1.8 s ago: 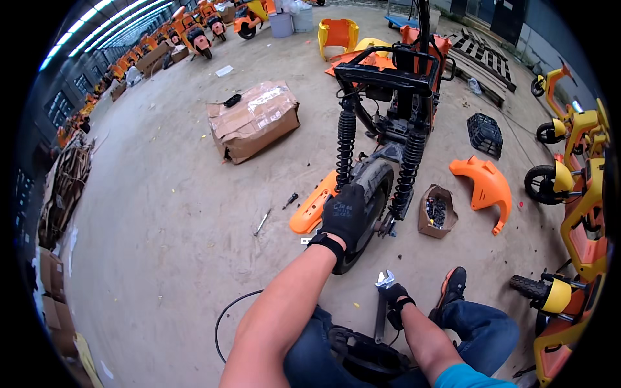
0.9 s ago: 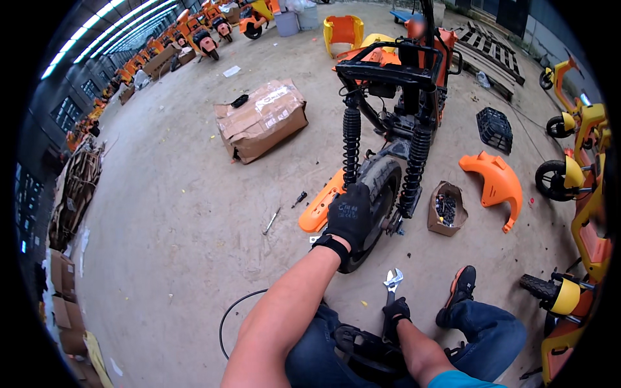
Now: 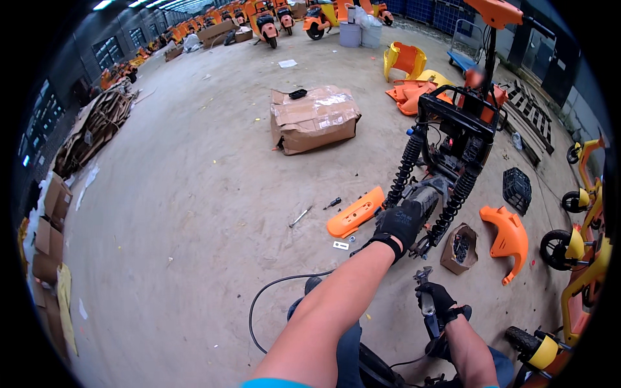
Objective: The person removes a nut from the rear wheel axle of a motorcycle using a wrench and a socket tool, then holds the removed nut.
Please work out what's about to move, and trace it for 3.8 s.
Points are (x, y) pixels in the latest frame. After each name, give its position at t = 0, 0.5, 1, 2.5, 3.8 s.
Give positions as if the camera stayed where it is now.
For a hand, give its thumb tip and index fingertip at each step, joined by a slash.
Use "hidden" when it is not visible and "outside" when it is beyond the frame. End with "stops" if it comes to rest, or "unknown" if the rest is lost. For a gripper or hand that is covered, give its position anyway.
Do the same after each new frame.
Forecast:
large adjustable wrench: (427, 302) (453, 294) (446, 292) (461, 288) (444, 274)
left hand: (420, 220)/(415, 209) (417, 219)/(414, 208) (411, 229)/(409, 210) (406, 225)/(405, 208) (410, 228)/(408, 211)
right hand: (422, 288)/(418, 290) (446, 283)/(441, 284) (442, 282)/(438, 286) (456, 274)/(449, 282) (438, 269)/(436, 272)

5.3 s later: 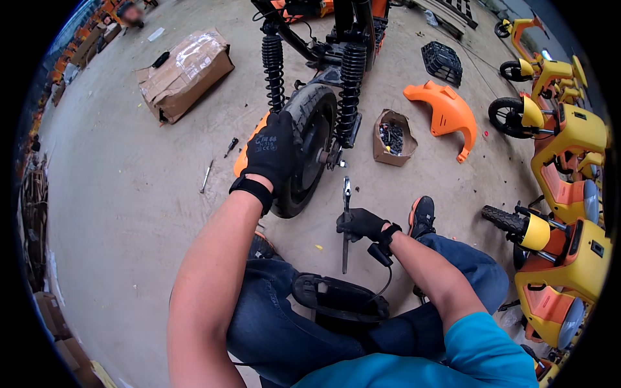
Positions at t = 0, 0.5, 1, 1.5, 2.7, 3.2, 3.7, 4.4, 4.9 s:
large adjustable wrench: (346, 223) (366, 206) (372, 197) (362, 160) (351, 227) (378, 199) (377, 191) (338, 212) (345, 221)
right hand: (340, 226)/(340, 224) (356, 183)/(348, 193) (362, 172)/(349, 186) (354, 150)/(339, 163) (347, 217)/(345, 222) (367, 175)/(356, 187) (363, 170)/(354, 181) (333, 199)/(336, 206) (343, 217)/(343, 219)

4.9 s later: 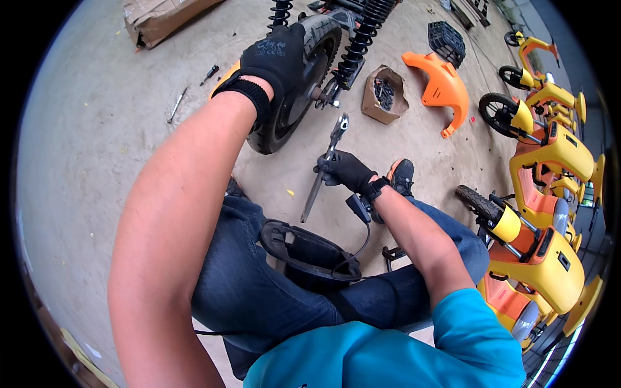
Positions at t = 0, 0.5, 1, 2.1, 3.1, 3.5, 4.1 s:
large adjustable wrench: (324, 166) (368, 148) (367, 142) (348, 104) (318, 176) (346, 165) (348, 144)
right hand: (322, 161)/(322, 164) (360, 121)/(344, 132) (359, 114)/(343, 123) (340, 97)/(330, 102) (317, 171)/(313, 171) (344, 145)/(335, 154) (344, 115)/(336, 134)

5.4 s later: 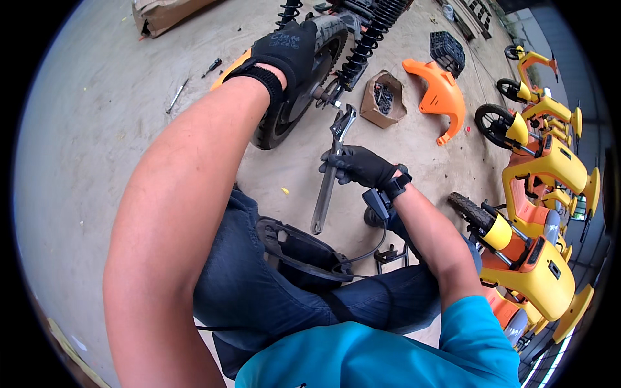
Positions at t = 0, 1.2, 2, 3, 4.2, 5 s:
large adjustable wrench: (331, 169) (365, 109) (312, 192) stops
right hand: (332, 155)/(325, 160) (360, 100)/(344, 100) (313, 192)/(317, 193) (337, 104)/(331, 110) (346, 98)/(328, 113) (351, 102)/(335, 116)

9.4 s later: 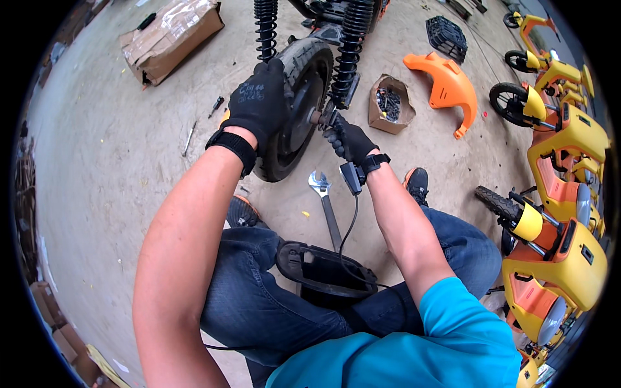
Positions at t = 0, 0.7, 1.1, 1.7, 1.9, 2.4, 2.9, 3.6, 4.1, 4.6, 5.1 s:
right hand: (338, 113)/(328, 134) (344, 114)/(335, 129) (337, 118)/(331, 129) (339, 116)/(333, 129) (338, 119)/(334, 126) (337, 122)/(335, 126) (340, 113)/(332, 128) (338, 119)/(334, 130) (333, 126)/(336, 124) (341, 115)/(335, 128) (343, 114)/(335, 129)

